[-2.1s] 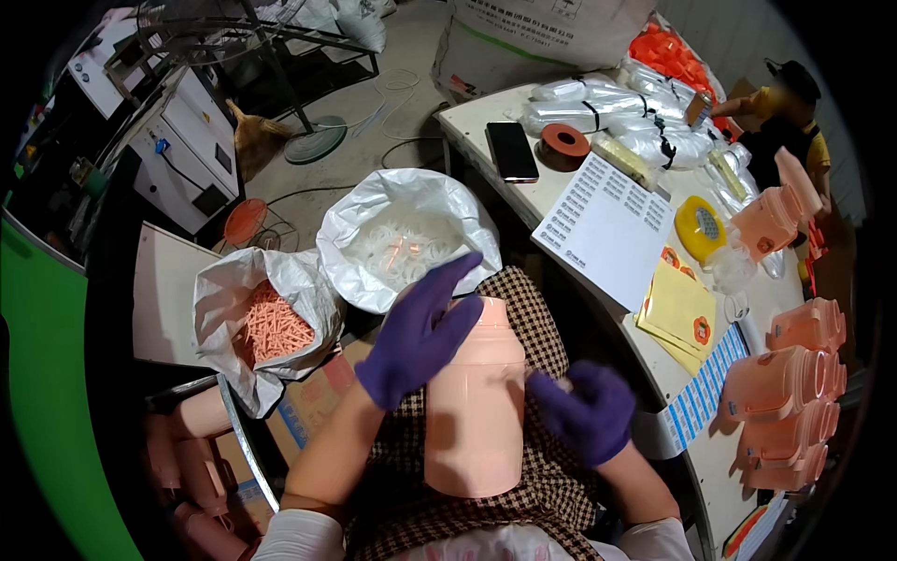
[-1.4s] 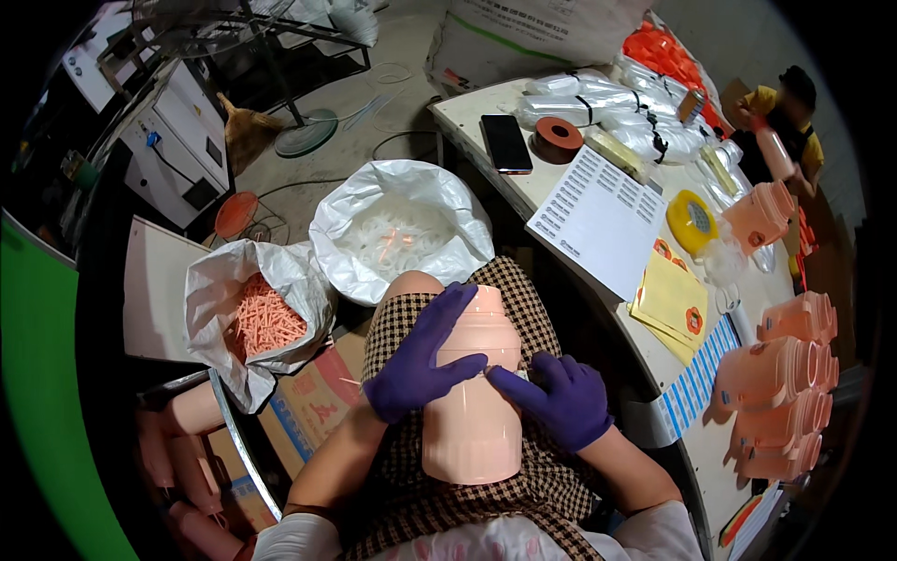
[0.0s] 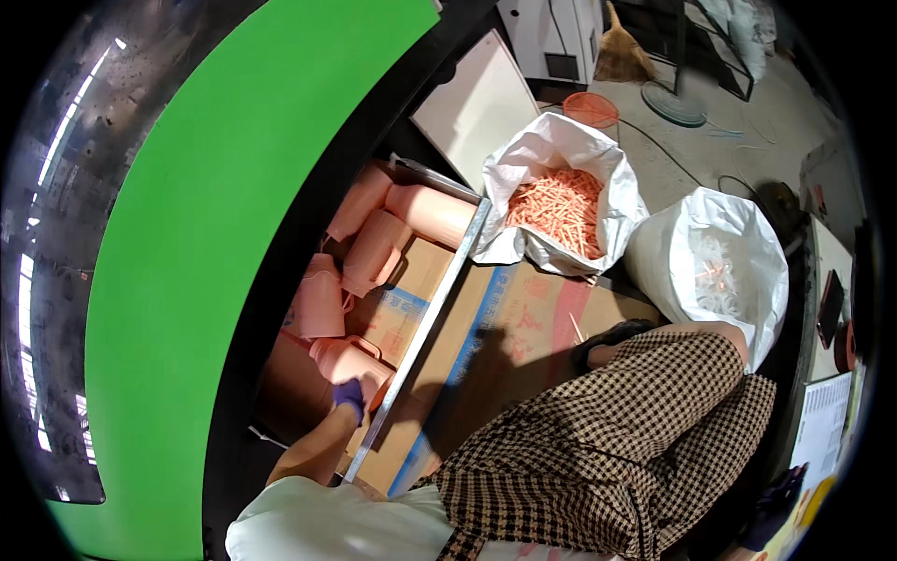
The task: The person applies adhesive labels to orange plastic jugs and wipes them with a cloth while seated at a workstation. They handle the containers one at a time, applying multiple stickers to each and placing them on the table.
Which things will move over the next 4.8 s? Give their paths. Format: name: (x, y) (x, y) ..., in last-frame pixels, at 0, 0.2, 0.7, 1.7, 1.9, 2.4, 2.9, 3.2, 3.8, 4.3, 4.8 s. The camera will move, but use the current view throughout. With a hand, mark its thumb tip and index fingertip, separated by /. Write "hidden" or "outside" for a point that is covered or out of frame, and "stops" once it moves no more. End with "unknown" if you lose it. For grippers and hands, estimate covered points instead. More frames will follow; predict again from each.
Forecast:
orange plastic jug: (350, 367) (350, 367) (385, 340) (719, 387) (739, 379) (761, 390) (800, 466) (668, 218) (783, 412) (725, 372) (738, 365)
clear plastic ring: hidden hidden hidden hidden hidden hidden hidden hidden (714, 499) (724, 465) hidden
left hand: (361, 373)/(365, 378) (404, 383)/(377, 389) (410, 370)/(385, 334) (584, 343)/(590, 293) (616, 409)/(649, 317) (653, 407)/(687, 365) (639, 327)/(660, 281) (569, 185)/(551, 120) (657, 380)/(685, 317) (678, 406)/(728, 347) (685, 429)/(727, 385)
right hand: (791, 489)/(803, 463) (773, 489)/(791, 477) (769, 471)/(775, 455) (681, 429)/(746, 382) (655, 398)/(699, 362) (629, 416)/(645, 386) (636, 407)/(656, 364) unknown

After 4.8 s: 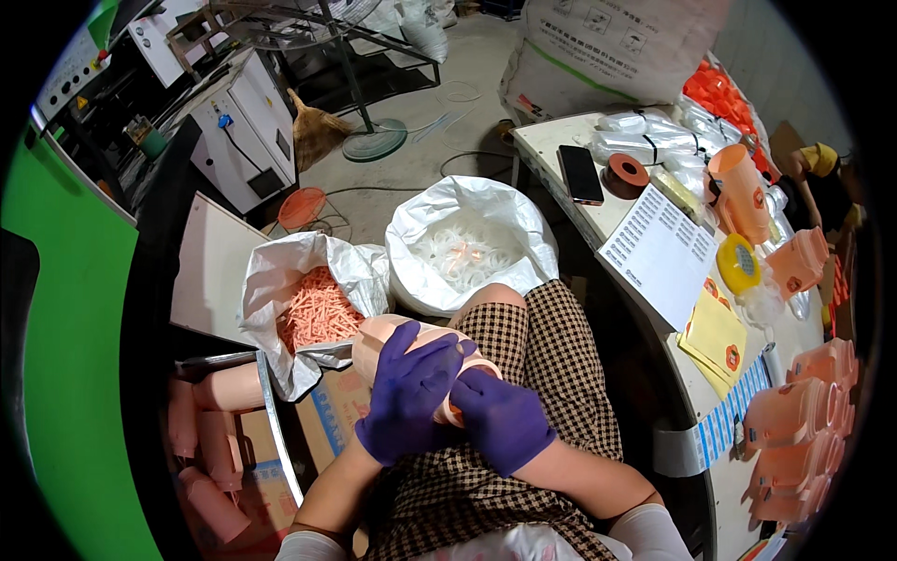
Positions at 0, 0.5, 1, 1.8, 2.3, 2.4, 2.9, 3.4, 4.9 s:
orange plastic jug: (418, 365) (421, 366) (499, 360) (526, 369) (529, 369) (526, 368) (534, 374) (535, 377) (539, 366)
yellow sticker backing sheet: (713, 335) (713, 335) (713, 335) (713, 335) (713, 335) (713, 335) (713, 335) (713, 335) (467, 449)
orange flower sticker: (733, 356) (733, 356) (733, 356) (733, 356) (733, 356) (733, 356) (733, 356) (733, 356) (530, 441)
small blue barcode label: hidden hidden hidden hidden hidden hidden (568, 338) (552, 323) hidden
left hand: (477, 413)/(467, 360) (481, 417)/(473, 357) (491, 466)/(510, 469) (500, 466)/(527, 473) (505, 466)/(530, 471) (508, 461)/(538, 465) (517, 463)/(559, 475) (516, 471)/(556, 479) (516, 419)/(541, 336)
right hand: (465, 409)/(452, 394) (460, 413)/(457, 398) (646, 455)/(669, 433) (677, 476)/(694, 467) (683, 477)/(692, 472) (684, 481)/(693, 476) (586, 338)/(584, 331) (561, 323)/(570, 311) (571, 466)/(609, 348)

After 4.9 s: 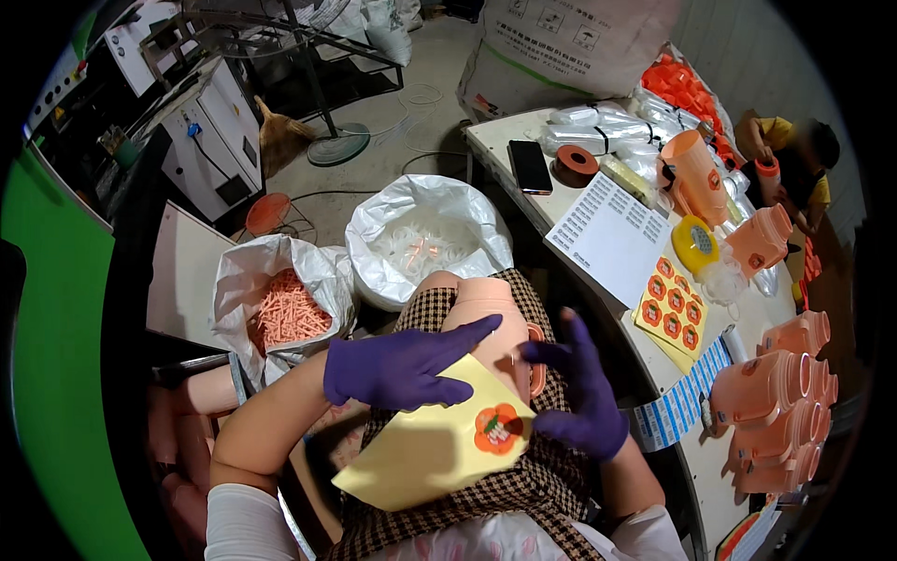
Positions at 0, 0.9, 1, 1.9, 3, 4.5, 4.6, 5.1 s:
orange plastic jug: (486, 344) (491, 348) (490, 349) (483, 373) (466, 374) (453, 333) (467, 335) (485, 382)
yellow sticker backing sheet: (435, 438) (424, 432) (425, 433) (387, 437) hidden hidden hidden hidden
orange flower sticker: (496, 428) (485, 437) (486, 439) (511, 388) (445, 377) hidden (464, 360) hidden
left hand: (466, 394)/(488, 316) (485, 379)/(500, 337) (483, 379)/(497, 337) (387, 365)/(388, 333) (441, 272)/(450, 269) (459, 275)/(451, 280) (457, 282)/(452, 285) (500, 283)/(485, 283)
right hand: (524, 437)/(554, 325) (493, 434)/(492, 419) (493, 438)/(491, 422) (518, 367)/(515, 357) (553, 415)/(552, 406) (692, 403)/(698, 392) (690, 414)/(693, 404) (699, 403)/(712, 382)

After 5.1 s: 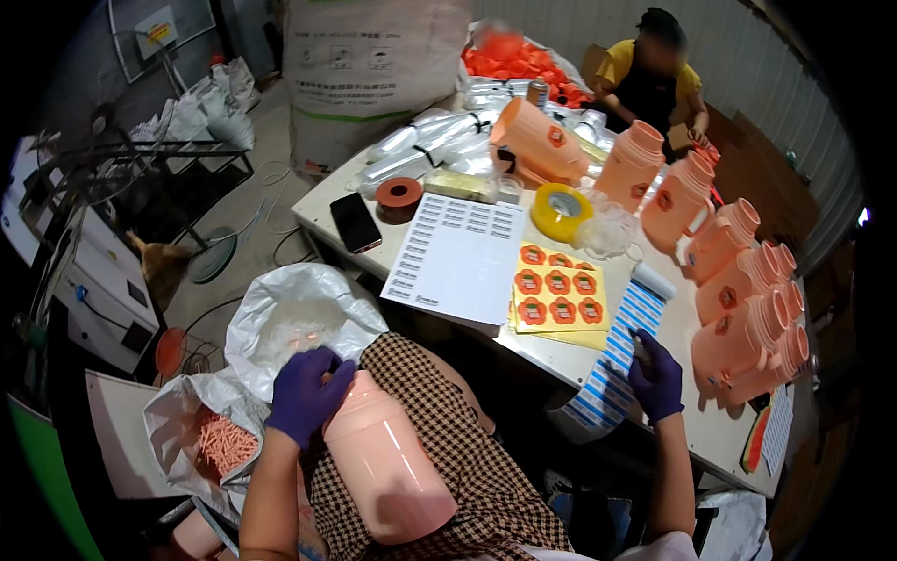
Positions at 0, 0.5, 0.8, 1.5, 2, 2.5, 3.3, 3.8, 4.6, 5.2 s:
orange plastic jug: (385, 460) (386, 452) (386, 452) (386, 452) (371, 443) (379, 452) (349, 468) (357, 462) (461, 398) (549, 219)
small wrapped knife: (641, 351) (471, 315) (453, 318) (476, 258) (486, 272) (444, 403) (401, 441) hidden hidden hidden
left hand: (350, 367)/(339, 371) (415, 313)/(429, 290) (416, 317)/(430, 299) (417, 321)/(434, 273) (349, 377)/(348, 353) (354, 385)/(356, 356) (354, 423)/(346, 360) (367, 451)/(336, 370) (319, 445)/(296, 400) outside
right hand: (632, 361)/(635, 335) (470, 334)/(463, 317) (463, 328)/(456, 316) (486, 276)/(475, 267) (494, 285)/(483, 271) (459, 413)/(423, 410) (430, 436)/(385, 450) (495, 390)/(467, 370) (517, 345)/(514, 329) (497, 327)/(485, 316)

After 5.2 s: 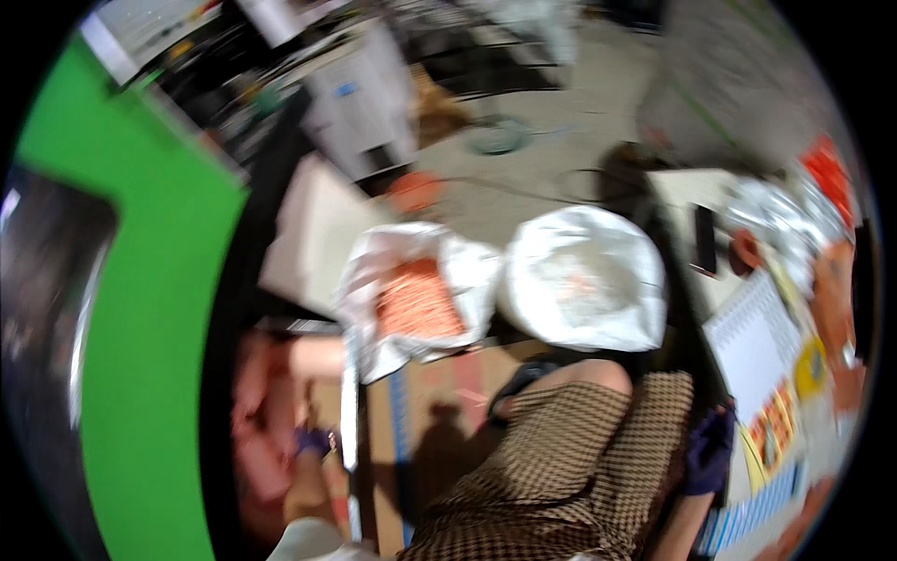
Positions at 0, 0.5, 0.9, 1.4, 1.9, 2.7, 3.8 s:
orange plastic jug: hidden hidden (317, 358) (521, 424) (515, 419) (381, 279) (540, 398)
left hand: (334, 431)/(324, 432) (362, 377)/(354, 379) (359, 342)/(356, 338) (495, 387)/(503, 378) (507, 393)/(504, 391) (380, 292)/(341, 260) (546, 427)/(552, 376)
right hand: (730, 418)/(731, 403) (667, 423)/(668, 409) (523, 463)/(514, 449) (540, 458)/(556, 423) (521, 461)/(533, 429) (679, 417)/(682, 386) (635, 503)/(646, 482)

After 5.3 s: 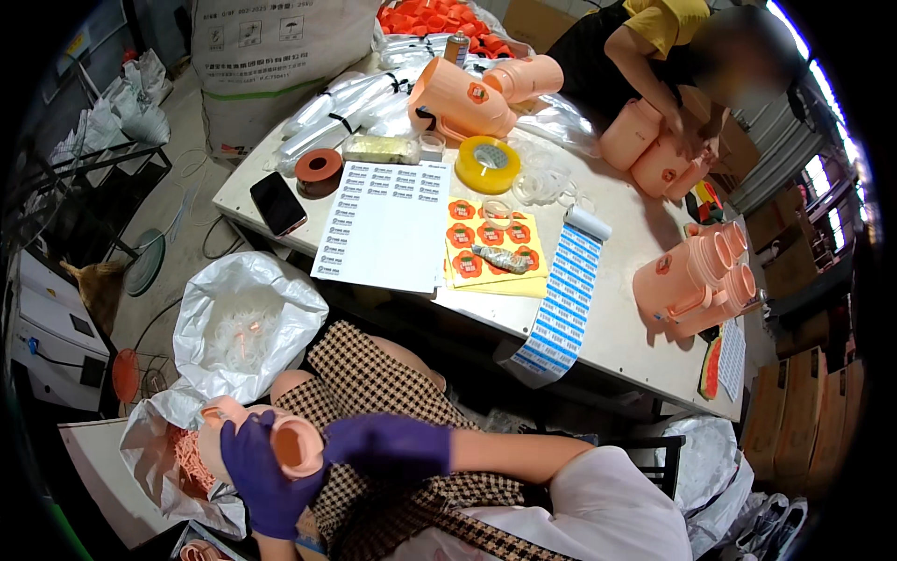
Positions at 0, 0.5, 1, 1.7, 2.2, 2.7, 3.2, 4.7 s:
orange plastic jug: (259, 443) (315, 406) (322, 420) (345, 429) (319, 426) (348, 451) stops
small wrapped knife: (500, 259) (500, 259) (500, 259) (500, 259) (500, 259) (484, 257) (481, 261) (516, 168)
small blue barcode label: hidden hidden hidden (320, 376) (308, 333) hidden hidden hidden
left hand: (315, 459)/(265, 424) (379, 506)/(371, 488) (348, 485)/(384, 476) (394, 495)/(422, 485) (328, 528)/(336, 501) (281, 383)/(294, 374) (459, 327)/(468, 282) (461, 317)/(472, 263)
right hand: (358, 455)/(341, 445) (550, 392)/(581, 360) (568, 371)/(574, 365) (321, 360)/(320, 357) (310, 338)/(316, 333) (479, 287)/(480, 261) (488, 268)/(481, 247) (519, 196)/(514, 184)

